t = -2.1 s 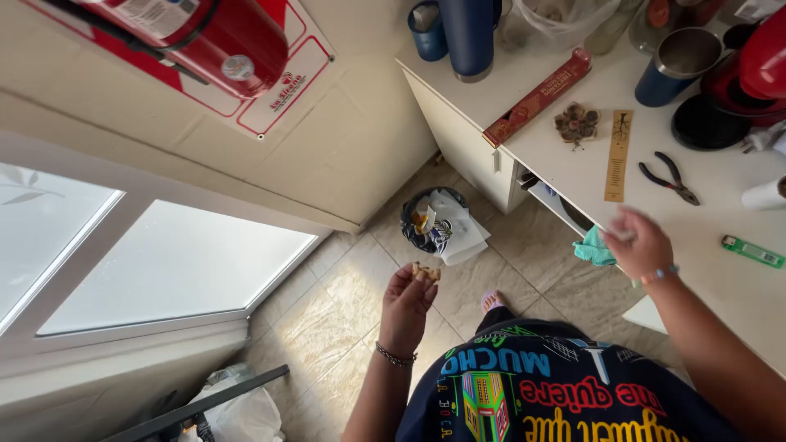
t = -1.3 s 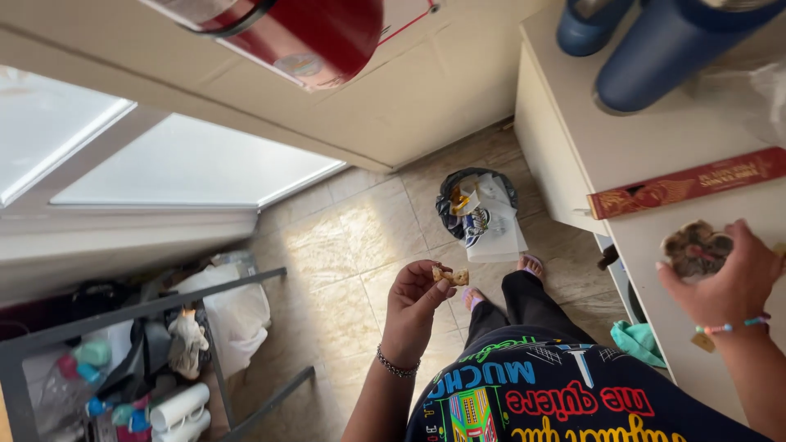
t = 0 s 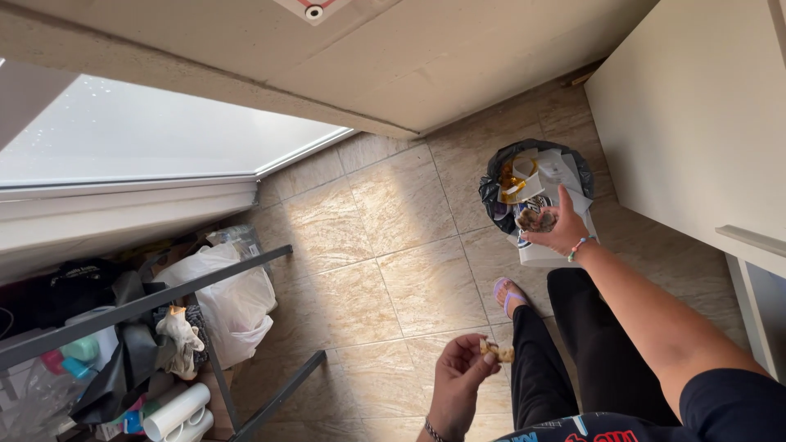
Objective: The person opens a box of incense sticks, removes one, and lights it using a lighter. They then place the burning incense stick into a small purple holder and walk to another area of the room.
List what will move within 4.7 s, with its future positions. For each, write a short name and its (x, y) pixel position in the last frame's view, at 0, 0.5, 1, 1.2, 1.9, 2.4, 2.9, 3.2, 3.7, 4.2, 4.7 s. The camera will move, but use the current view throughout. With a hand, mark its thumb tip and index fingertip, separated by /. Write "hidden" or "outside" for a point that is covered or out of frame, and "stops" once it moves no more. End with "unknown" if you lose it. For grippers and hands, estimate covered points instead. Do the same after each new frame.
flower-shaped incense holder: (537, 220) (553, 228) (557, 232) (556, 233) (531, 246) (529, 252) (536, 238) (553, 238) (613, 318) outside outside
small piece of bread: (497, 351) (547, 330) (500, 292) (496, 287) hidden hidden hidden hidden hidden hidden hidden
left hand: (493, 356)/(484, 340) (536, 342)/(519, 317) (488, 290)/(496, 275) (489, 258)/(499, 263) (551, 270)/(511, 235) (551, 259)/(515, 235) (550, 251)/(522, 229) (566, 253)/(536, 228) (638, 351)/(633, 304) outside/(663, 357) outside
right hand: (524, 238)/(561, 186) (537, 231)/(577, 204) (541, 245)/(588, 205) (542, 249)/(588, 203) (534, 250)/(548, 234) (541, 227)/(540, 232) (557, 205)/(556, 212) (560, 220)/(553, 229) (606, 333)/(607, 277) outside outside

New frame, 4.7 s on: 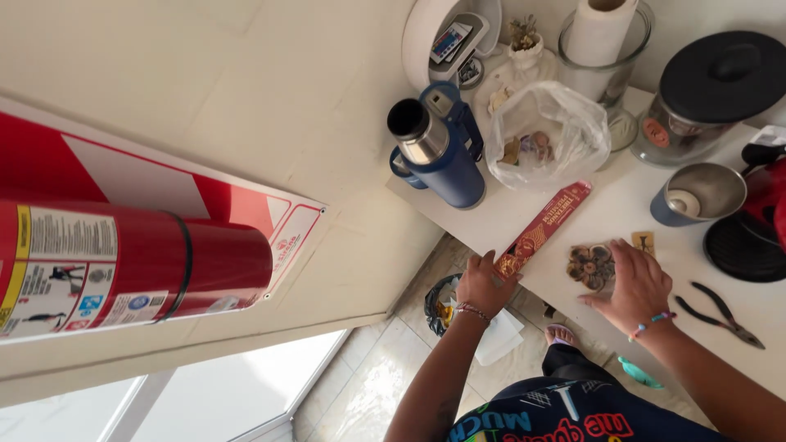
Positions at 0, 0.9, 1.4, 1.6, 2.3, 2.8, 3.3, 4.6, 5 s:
long red incense box: (544, 227) (509, 296) (479, 309) (480, 308) (438, 313) (439, 346) (452, 339) (447, 364) (448, 368)
clear plastic incense sleeve: hidden (565, 255) (577, 263) (578, 265) (551, 282) (534, 293) (450, 334) (562, 278) (564, 278)
dark incense stick: hidden hidden (558, 270) (553, 273) hidden hidden hidden (600, 336) (602, 342)
left hand: (520, 277)/(493, 251) (478, 340)/(460, 314) (446, 362)/(429, 336) (443, 365)/(425, 338) (411, 365)/(391, 346) (414, 383)/(389, 368) (414, 382)/(391, 369) (405, 424)/(382, 394) (410, 430)/(388, 396)
right hand: (582, 304)/(612, 243) (583, 249)/(575, 247) (638, 230)/(636, 232) (652, 224)/(646, 225) unknown

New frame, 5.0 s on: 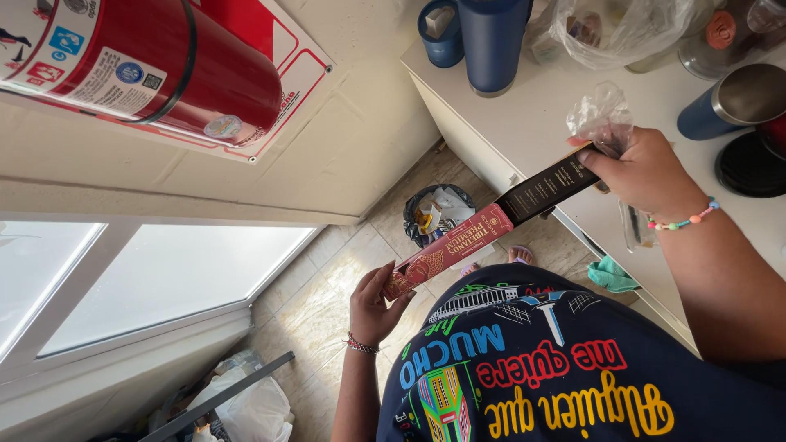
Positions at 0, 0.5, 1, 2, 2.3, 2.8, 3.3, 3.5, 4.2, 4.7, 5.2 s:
long red incense box: (447, 250) (434, 251) (435, 248) (446, 258) (445, 262) (446, 262) (447, 262) (447, 258) (415, 231) (445, 223) (425, 224)
clear plastic incense sleeve: (614, 153) (627, 136) (624, 138) (604, 99) (600, 95) (595, 91) (585, 94) (567, 106) (463, 178) (482, 210) (480, 227)
dark incense stick: (634, 219) (633, 206) (632, 192) (611, 143) (608, 140) (599, 139) (588, 140) (570, 151) hidden hidden hidden
left hand: (412, 293)/(394, 262) (399, 292)/(378, 266) (405, 297)/(382, 277) (427, 302)/(397, 284) (428, 304)/(399, 287) (430, 305)/(401, 288) (434, 307)/(403, 290) (436, 307)/(405, 289) (404, 289)/(373, 275) (415, 321)/(398, 308) (433, 348)/(421, 342)
right hand: (582, 152)/(571, 142) (597, 142)/(601, 132) (589, 122)/(584, 105) (567, 97)/(558, 84) (561, 95)/(553, 82) (561, 99)/(550, 84) (554, 105)/(542, 87) (533, 121)/(527, 101) (449, 186)/(437, 176) (468, 212)/(473, 204) (442, 229)/(439, 226)

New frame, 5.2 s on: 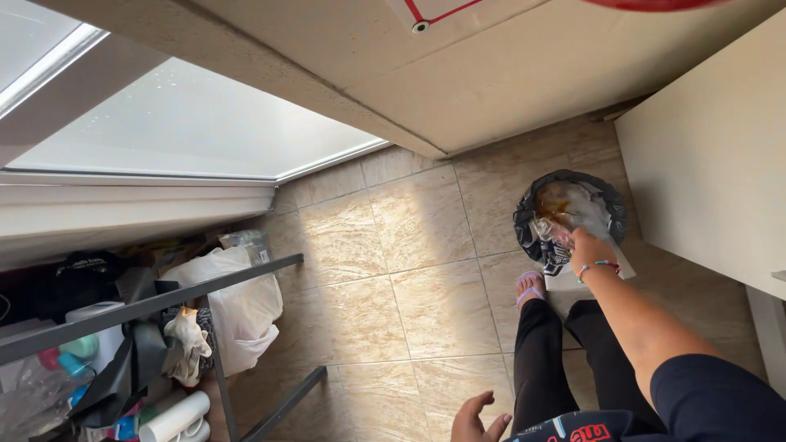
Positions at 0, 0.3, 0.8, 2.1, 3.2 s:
clear plastic incense sleeve: (651, 288) (623, 283) (595, 283) outside outside
left hand: (509, 416)/(492, 391) (491, 391)/(490, 385) (517, 409)/(523, 368) unknown
right hand: (580, 252)/(575, 243) (585, 264)/(573, 262) (596, 301)/(600, 277) outside outside

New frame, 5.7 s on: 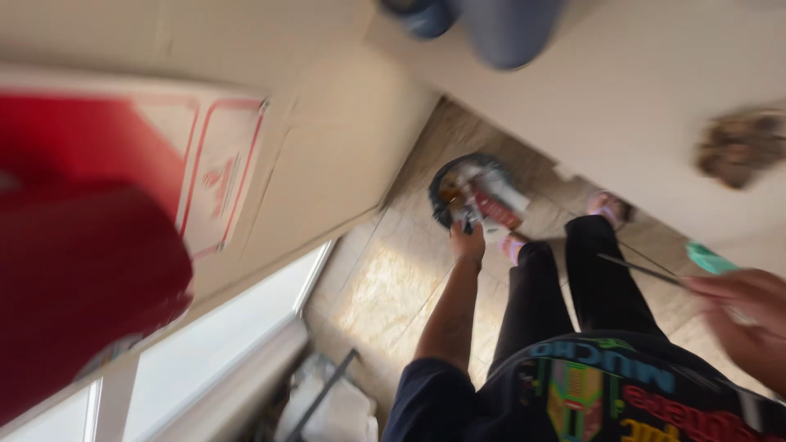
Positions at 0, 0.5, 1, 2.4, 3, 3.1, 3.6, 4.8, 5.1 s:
dark incense stick: (651, 273) (646, 274) (625, 210) outside outside outside outside outside outside
left hand: (480, 226)/(469, 229) (614, 302)/(641, 298) (629, 290)/(634, 269) (732, 328)/(752, 321) (750, 342)/(769, 334) (749, 340)/(768, 332) (747, 332)/(761, 325) (744, 330)/(756, 322) (738, 328)/(754, 319)
right hand: (697, 306)/(675, 284) (681, 364)/(661, 354) outside outside outside outside outside outside outside

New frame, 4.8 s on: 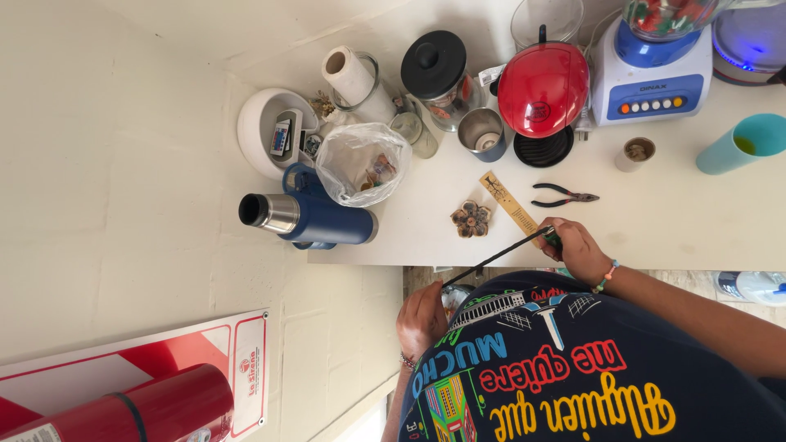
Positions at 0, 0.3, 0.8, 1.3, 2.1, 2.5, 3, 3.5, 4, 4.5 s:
dark incense stick: (494, 258) (496, 259) (495, 259) (498, 258) (497, 257) (497, 256) (497, 256) (499, 258) (498, 253) (484, 234)
green lighter: (554, 241) (555, 242) (557, 242) (557, 241) (556, 242) (556, 242) (554, 242) (556, 241) (550, 237) (589, 227)
left hand: (437, 291)/(441, 285) (439, 292)/(442, 285) (439, 292)/(443, 285) (440, 292)/(444, 285) (440, 290)/(444, 283) (439, 290)/(444, 283) (440, 289)/(445, 282) (443, 290)/(447, 283) (446, 288)/(447, 282) (471, 285)/(462, 273)
right hand: (554, 222)/(539, 246) (556, 222)/(541, 246) (557, 222)/(542, 247) (558, 222)/(542, 247) (557, 222)/(542, 246) (556, 223)/(541, 247) (556, 224)/(541, 247) (558, 225)/(543, 247) (555, 222)/(536, 243) (592, 234)/(578, 215)

